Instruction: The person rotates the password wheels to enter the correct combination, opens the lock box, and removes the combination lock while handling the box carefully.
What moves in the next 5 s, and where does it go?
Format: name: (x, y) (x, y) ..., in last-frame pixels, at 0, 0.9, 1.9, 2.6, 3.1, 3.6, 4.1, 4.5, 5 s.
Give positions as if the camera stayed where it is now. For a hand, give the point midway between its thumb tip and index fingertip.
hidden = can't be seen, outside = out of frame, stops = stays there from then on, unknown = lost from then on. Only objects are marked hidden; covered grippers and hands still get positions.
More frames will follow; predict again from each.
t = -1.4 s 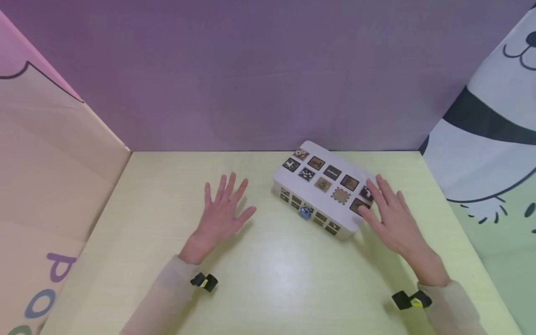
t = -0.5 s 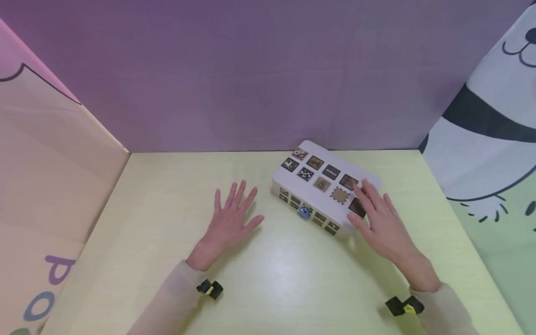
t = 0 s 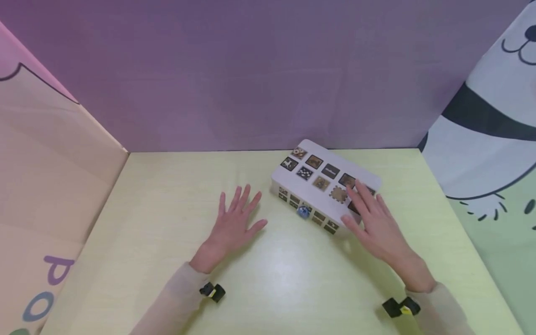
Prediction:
left hand: (264, 206) (271, 212) (280, 216) unknown
right hand: (347, 201) (332, 211) (316, 221) (307, 230) (303, 237) (303, 237) (304, 233) (305, 231) (306, 229)

